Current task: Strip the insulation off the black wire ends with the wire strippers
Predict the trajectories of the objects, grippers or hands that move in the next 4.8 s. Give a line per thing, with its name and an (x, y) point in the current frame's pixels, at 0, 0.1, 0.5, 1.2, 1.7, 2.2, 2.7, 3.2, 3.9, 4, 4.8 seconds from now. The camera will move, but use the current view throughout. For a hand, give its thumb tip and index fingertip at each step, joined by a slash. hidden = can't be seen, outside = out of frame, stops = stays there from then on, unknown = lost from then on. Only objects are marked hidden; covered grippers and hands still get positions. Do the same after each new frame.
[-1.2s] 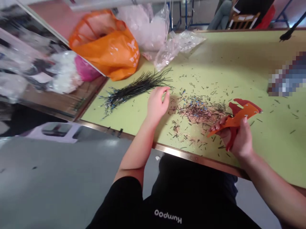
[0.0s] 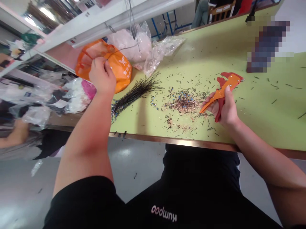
orange and red wire stripper: (226, 89) (226, 89) (215, 95) (221, 93) (228, 89) (202, 102) (201, 104) (201, 103) (200, 102) (205, 100) (203, 99)
thin black wire: (108, 57) (117, 62) (160, 95) (177, 101) (180, 99) (179, 100) (180, 100) (180, 101) (180, 101) (176, 99) (177, 96)
left hand: (108, 60)/(107, 60) (117, 65)/(115, 62) (160, 96)/(162, 94) (175, 104)/(178, 101) (180, 97)/(182, 99) (177, 99)/(180, 102) (178, 99)/(181, 102) (177, 100)/(181, 102) (174, 100)/(180, 103) (168, 96)/(173, 98) (173, 96)/(177, 97)
right hand: (228, 84)/(212, 97) (226, 85)/(211, 97) (206, 99)/(201, 100) (206, 98)/(206, 100) (213, 91)/(211, 97) (205, 99)/(196, 116) (202, 103)/(197, 118) (197, 103)/(199, 118) (200, 103)/(200, 119) (210, 98)/(208, 114) (207, 96)/(197, 110)

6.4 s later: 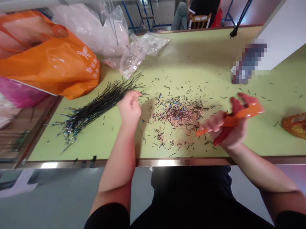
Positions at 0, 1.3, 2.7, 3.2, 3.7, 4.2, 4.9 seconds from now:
orange and red wire stripper: (237, 116) (204, 115) (205, 114) (207, 112) (199, 120) stops
thin black wire: (139, 118) (186, 120) (191, 128) (188, 125) (179, 114) stops
left hand: (139, 98)/(146, 97) (181, 122)/(185, 122) (186, 129)/(189, 129) (183, 126)/(187, 127) (177, 115)/(180, 116) stops
right hand: (244, 116)/(220, 127) (207, 116)/(192, 124) (205, 115)/(194, 123) (210, 111)/(199, 126) (207, 112)/(194, 134) (201, 114)/(196, 135) (202, 114)/(198, 134)

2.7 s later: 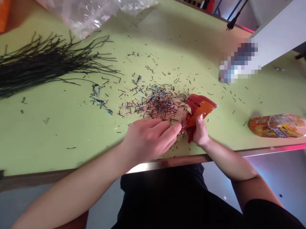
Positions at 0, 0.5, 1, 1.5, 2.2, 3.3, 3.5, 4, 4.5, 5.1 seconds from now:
orange and red wire stripper: (198, 112) (200, 110) (191, 118) (190, 117) (192, 116) (216, 106) (194, 116) (196, 114) (197, 114) (195, 110)
thin black wire: (181, 127) (178, 124) (166, 108) (164, 107) (163, 106) (157, 100) (173, 114) (179, 120) (181, 124) (176, 119)
left hand: (174, 128)/(178, 129) (171, 125)/(176, 126) (164, 109)/(166, 110) (163, 108)/(166, 109) (162, 107)/(165, 108) (156, 100)/(157, 101) (168, 117)/(172, 115) (172, 123)/(176, 124) (175, 128)/(180, 127) (169, 120)/(175, 121)
right hand: (200, 114)/(182, 120) (205, 110)/(188, 125) (202, 110)/(182, 135) (194, 112)/(184, 134) (195, 112)/(186, 134) (225, 102)/(204, 113) (201, 119)/(180, 126) (202, 114)/(178, 120) (200, 116)/(178, 125) (203, 109)/(187, 128)

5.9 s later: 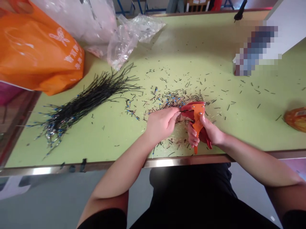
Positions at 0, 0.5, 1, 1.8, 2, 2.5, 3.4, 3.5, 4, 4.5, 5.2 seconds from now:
orange and red wire stripper: (198, 117) (198, 117) (244, 99) (191, 112) (208, 102) (200, 110) (201, 110) (202, 111) (203, 110) (199, 111) (196, 111)
thin black wire: (178, 112) (178, 111) (175, 115) (171, 122) (171, 106) (184, 115) (187, 117) (188, 118) (188, 118) (188, 117) (175, 106)
right hand: (201, 113)/(196, 135) (195, 119)/(196, 135) (246, 94)/(228, 112) (191, 131)/(182, 132) (200, 122)/(192, 122) (194, 126)/(187, 129) (195, 126)/(187, 126) (197, 125)/(188, 126) (198, 123)/(192, 126) (198, 121)/(196, 139) (205, 114)/(191, 134)

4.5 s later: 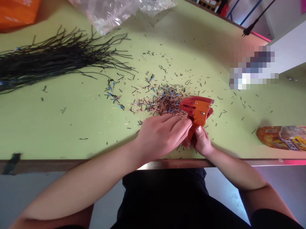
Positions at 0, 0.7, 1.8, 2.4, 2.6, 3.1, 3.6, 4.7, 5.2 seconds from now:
orange and red wire stripper: (199, 114) (199, 114) (195, 115) (196, 115) (201, 116) (253, 77) (240, 75) (193, 110) (192, 112)
thin black wire: (191, 120) (176, 104) (174, 106) (172, 105) (171, 104) (161, 96) (160, 94) (179, 113) (179, 114)
left hand: (187, 125)/(188, 125) (172, 105)/(176, 103) (170, 105)/(171, 107) (168, 106)/(170, 112) (159, 100)/(164, 105) (162, 96)/(158, 99) (161, 94)/(158, 96) (176, 115)/(177, 113) (175, 115)/(177, 117)
right hand: (198, 126)/(189, 143) (208, 120)/(187, 138) (200, 124)/(186, 140) (206, 127)/(188, 141) (222, 126)/(199, 139) (240, 86)/(243, 80) (229, 86)/(227, 82) (193, 125)/(173, 132) (197, 130)/(173, 137)

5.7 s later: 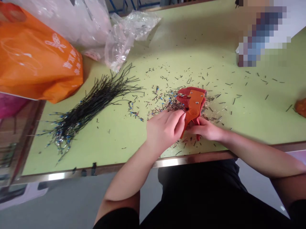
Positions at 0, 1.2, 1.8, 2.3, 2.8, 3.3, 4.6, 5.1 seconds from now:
orange and red wire stripper: (194, 107) (194, 107) (197, 108) (197, 107) (200, 103) (196, 111) stops
thin black wire: (185, 113) (184, 112) (187, 114) (188, 114) (183, 113) (172, 106) (172, 108) (172, 110)
left hand: (181, 116)/(183, 115) (181, 115)/(182, 115) (184, 118)/(185, 118) (185, 118)/(185, 120) (180, 114)/(182, 116) (172, 107)/(171, 105) (170, 108)/(169, 105) (169, 109)/(169, 107)
right hand: (187, 132)/(192, 131) (182, 129)/(190, 131) (194, 123)/(188, 132) (193, 122)/(188, 133) (201, 115)/(189, 127) (206, 120)/(191, 137) (198, 123)/(193, 138) (196, 126)/(196, 138)

